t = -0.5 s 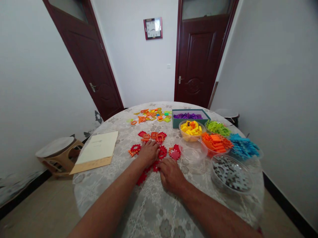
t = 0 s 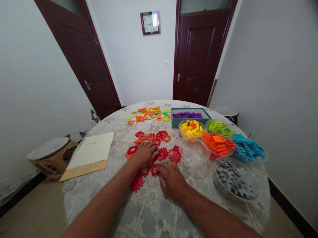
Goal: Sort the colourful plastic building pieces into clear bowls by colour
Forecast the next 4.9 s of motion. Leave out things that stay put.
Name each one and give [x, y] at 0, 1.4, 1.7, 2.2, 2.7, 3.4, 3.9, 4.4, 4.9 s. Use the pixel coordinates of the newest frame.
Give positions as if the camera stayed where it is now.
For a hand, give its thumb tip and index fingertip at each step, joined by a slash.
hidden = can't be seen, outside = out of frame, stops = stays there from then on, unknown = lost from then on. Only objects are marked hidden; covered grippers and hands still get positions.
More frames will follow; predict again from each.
clear bowl for grey pieces: [237, 180] [237, 180] [237, 180] [235, 180] [236, 182] [147, 174] [145, 151] [173, 131] [243, 184]
red plastic building pieces: [153, 152] [151, 153] [150, 157] [149, 157] [154, 167] stops
grey plastic building pieces: [237, 180] [237, 180] [237, 180] [235, 180] [236, 181] [144, 175] [140, 154] [140, 153] [144, 146]
left hand: [158, 153]/[159, 149] [146, 172]/[147, 163] [146, 180]/[147, 170] [154, 190]/[158, 176] [148, 188]/[151, 172] [122, 171]/[129, 160] [124, 170]/[128, 160] [142, 173]/[144, 164] [155, 160]/[156, 154]
right hand: [162, 175]/[156, 174] [156, 180]/[154, 173] [173, 186]/[167, 176] [254, 208]/[249, 195] [255, 213]/[248, 197] [163, 173]/[163, 172] [156, 155]/[156, 157] [182, 146]/[182, 147] [271, 213]/[266, 201]

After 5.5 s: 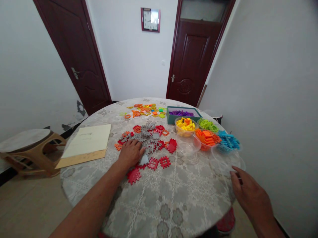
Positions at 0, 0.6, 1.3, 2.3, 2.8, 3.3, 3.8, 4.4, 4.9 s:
clear bowl for orange pieces: [208, 140] [208, 140] [208, 140] [208, 140] [208, 140] [208, 140] [204, 138] [204, 138] [208, 132]
grey plastic building pieces: [147, 139] [146, 138] [141, 139] [143, 139] [141, 147] stops
orange plastic building pieces: [208, 138] [208, 138] [208, 138] [208, 138] [208, 138] [208, 138] [204, 136] [203, 135] [208, 129]
left hand: [146, 148]/[144, 145] [151, 144]/[150, 139] [162, 148]/[162, 141] [155, 152]/[156, 146] [166, 154]/[167, 149] [175, 158]/[181, 150] [174, 162]/[180, 152] [172, 164]/[179, 153] [172, 165]/[179, 154]
right hand: [233, 176]/[233, 169] [239, 180]/[237, 169] [193, 162]/[192, 150] [190, 157]/[192, 156] [190, 161]/[193, 153] [219, 144]/[218, 143] [206, 143]/[207, 144] [208, 142]/[208, 142] [215, 138]/[214, 139]

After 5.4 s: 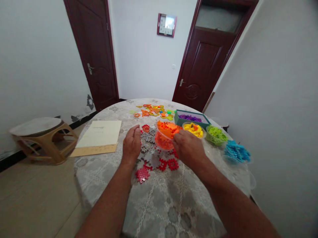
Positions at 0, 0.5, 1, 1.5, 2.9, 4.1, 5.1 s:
clear bowl for orange pieces: [167, 136] [150, 139] [169, 121] [224, 128] [215, 147] [212, 152] [212, 152]
orange plastic building pieces: [167, 134] [149, 139] [154, 142] [159, 139] [153, 137] [159, 135] [143, 145]
left hand: [138, 129]/[140, 127] [135, 136]/[140, 136] [143, 140]/[144, 135] [154, 146]/[155, 141] [159, 147]/[159, 141] [159, 149]/[158, 142] [158, 152]/[159, 147]
right hand: [175, 141]/[177, 144] [158, 137]/[160, 140] [179, 128]/[179, 131] [235, 140]/[233, 140] [214, 151]/[215, 155] [227, 157]/[224, 154] [197, 137]/[196, 136]

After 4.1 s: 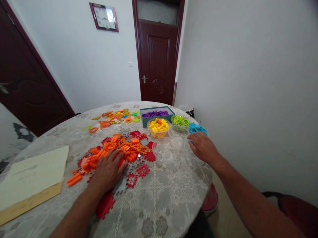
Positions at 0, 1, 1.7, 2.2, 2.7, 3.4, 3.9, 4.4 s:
clear bowl for yellow pieces: [158, 128] [157, 129] [137, 130] [98, 152] [105, 137] [155, 121] [161, 125] [161, 126]
orange plastic building pieces: [114, 151] [94, 170] stops
yellow plastic building pieces: [158, 126] [156, 128] [135, 130] [97, 153] [107, 159] [110, 150] [109, 151] [111, 155]
left hand: [125, 163]/[124, 154] [124, 167]/[124, 160] [96, 160]/[99, 154] [75, 164]/[86, 158] [82, 162]/[89, 156] [111, 163]/[113, 154] [113, 163]/[113, 158] [122, 167]/[121, 162]
right hand: [190, 142]/[187, 140] [163, 133]/[163, 132] [145, 135]/[146, 135] [108, 149]/[116, 146] [117, 140]/[121, 139] [156, 127]/[157, 127] [162, 131]/[162, 132] [164, 133]/[162, 130]

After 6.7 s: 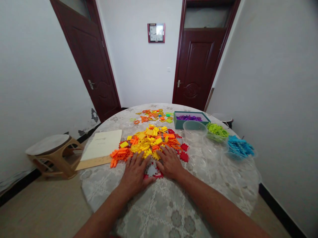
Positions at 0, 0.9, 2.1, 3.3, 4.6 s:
clear bowl for blue pieces: [240, 148] [240, 148] [225, 129] [165, 131] [244, 162]
blue plastic building pieces: [240, 146] [240, 146] [225, 127] [152, 145] [156, 145]
left hand: [153, 178]/[151, 158] [154, 171]/[154, 158] [149, 164]/[147, 154] [146, 160]/[143, 149] [156, 145]/[153, 137]
right hand: [157, 163]/[157, 152] [264, 153]/[259, 147] [239, 147]/[237, 141] [173, 140]/[172, 142] [252, 159]/[249, 157]

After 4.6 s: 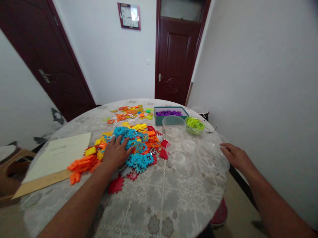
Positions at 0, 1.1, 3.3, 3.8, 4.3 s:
clear bowl for blue pieces: [216, 152] [211, 141] stops
clear bowl of green pieces: [195, 126] [195, 126] [190, 113] [149, 150] [140, 174]
left hand: [132, 147]/[129, 138] [135, 139]/[129, 138] [101, 153]/[99, 150] [119, 146]/[121, 140] [129, 136]/[128, 132]
right hand: [222, 148]/[220, 146] [217, 140]/[214, 138] [199, 121]/[202, 119] [174, 158]/[170, 151] [172, 185]/[160, 172]

